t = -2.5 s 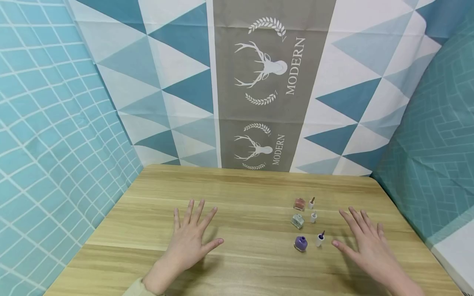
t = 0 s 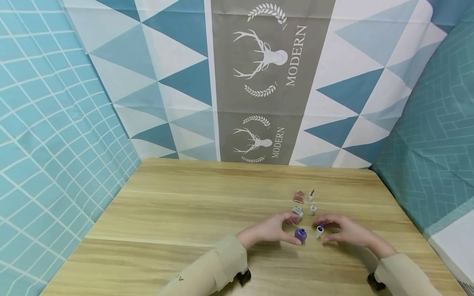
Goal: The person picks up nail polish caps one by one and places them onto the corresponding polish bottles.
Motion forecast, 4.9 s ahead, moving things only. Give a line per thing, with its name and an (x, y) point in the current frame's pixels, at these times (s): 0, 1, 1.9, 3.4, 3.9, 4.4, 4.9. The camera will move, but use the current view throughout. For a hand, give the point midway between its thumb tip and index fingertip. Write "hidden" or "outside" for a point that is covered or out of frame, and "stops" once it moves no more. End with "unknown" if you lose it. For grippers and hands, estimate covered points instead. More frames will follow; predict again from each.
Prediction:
purple nail polish bottle: (301, 236) (301, 236) (292, 233) (267, 210) (258, 208) (256, 207) (258, 212)
white cap with purple brush: (319, 232) (319, 232) (325, 224) (327, 193) (321, 185) (311, 182) (302, 186)
left hand: (298, 231) (298, 239) (288, 236) (265, 213) (256, 210) (253, 209) (255, 214)
right hand: (316, 233) (315, 236) (320, 228) (324, 198) (318, 190) (310, 185) (302, 191)

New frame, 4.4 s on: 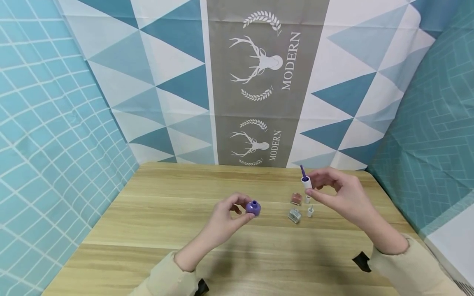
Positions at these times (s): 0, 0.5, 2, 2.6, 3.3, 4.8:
purple nail polish bottle: (253, 209) (256, 214) (264, 215) (268, 218) (268, 219) (270, 221)
white cap with purple brush: (307, 183) (298, 188) (295, 200) (294, 203) (293, 205) (288, 209)
left hand: (250, 211) (253, 216) (262, 218) (264, 221) stops
right hand: (306, 187) (298, 193) (290, 203) (288, 206) (287, 208) (282, 212)

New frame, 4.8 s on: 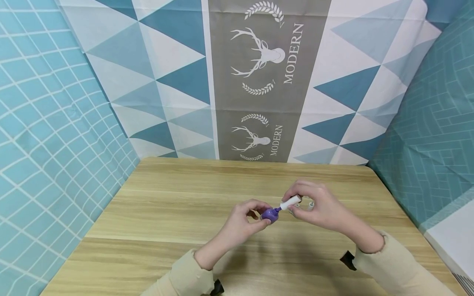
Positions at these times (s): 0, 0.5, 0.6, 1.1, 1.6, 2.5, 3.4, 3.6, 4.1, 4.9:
white cap with purple brush: (290, 203) (287, 203) (286, 203) (285, 204) (282, 202) (279, 195) stops
left hand: (267, 218) (268, 217) (269, 218) (270, 218) (271, 217) (271, 210) stops
right hand: (284, 207) (281, 207) (280, 206) (278, 207) (276, 206) (274, 199) (273, 191) (276, 187) (276, 191) (276, 193)

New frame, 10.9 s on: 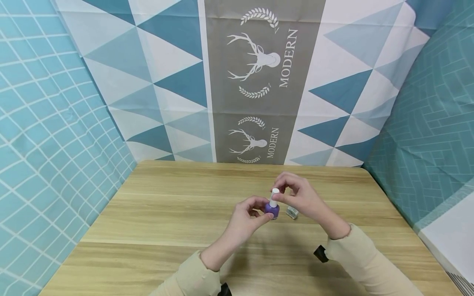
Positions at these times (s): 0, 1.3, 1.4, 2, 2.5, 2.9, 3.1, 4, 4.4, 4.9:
purple nail polish bottle: (273, 210) (270, 210) (270, 210) (269, 211) (271, 211) (271, 211) (271, 210) (269, 208) (262, 201) (239, 185)
white cap with purple brush: (274, 197) (272, 198) (271, 198) (271, 198) (272, 198) (273, 198) (273, 197) (270, 196) (263, 190) (238, 176)
left hand: (269, 211) (266, 211) (266, 211) (266, 212) (267, 212) (267, 211) (267, 211) (266, 208) (258, 201) (235, 187)
right hand: (269, 196) (266, 195) (266, 196) (267, 197) (264, 194) (266, 197) (267, 197) (264, 197) (273, 183) (296, 178)

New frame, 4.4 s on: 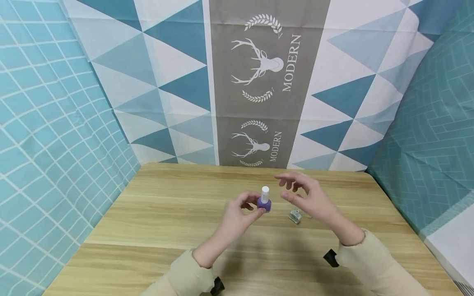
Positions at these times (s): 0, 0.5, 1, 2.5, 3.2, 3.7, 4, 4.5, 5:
purple nail polish bottle: (264, 205) (242, 188) (223, 181) (211, 182) stops
white cap with purple brush: (265, 194) (240, 179) (222, 172) (210, 174) stops
left hand: (260, 205) (238, 190) (219, 182) (206, 183) (207, 186) (205, 185) (204, 187) (209, 190) (226, 194)
right hand: (275, 187) (299, 182) (311, 194) (308, 213) (307, 216) stops

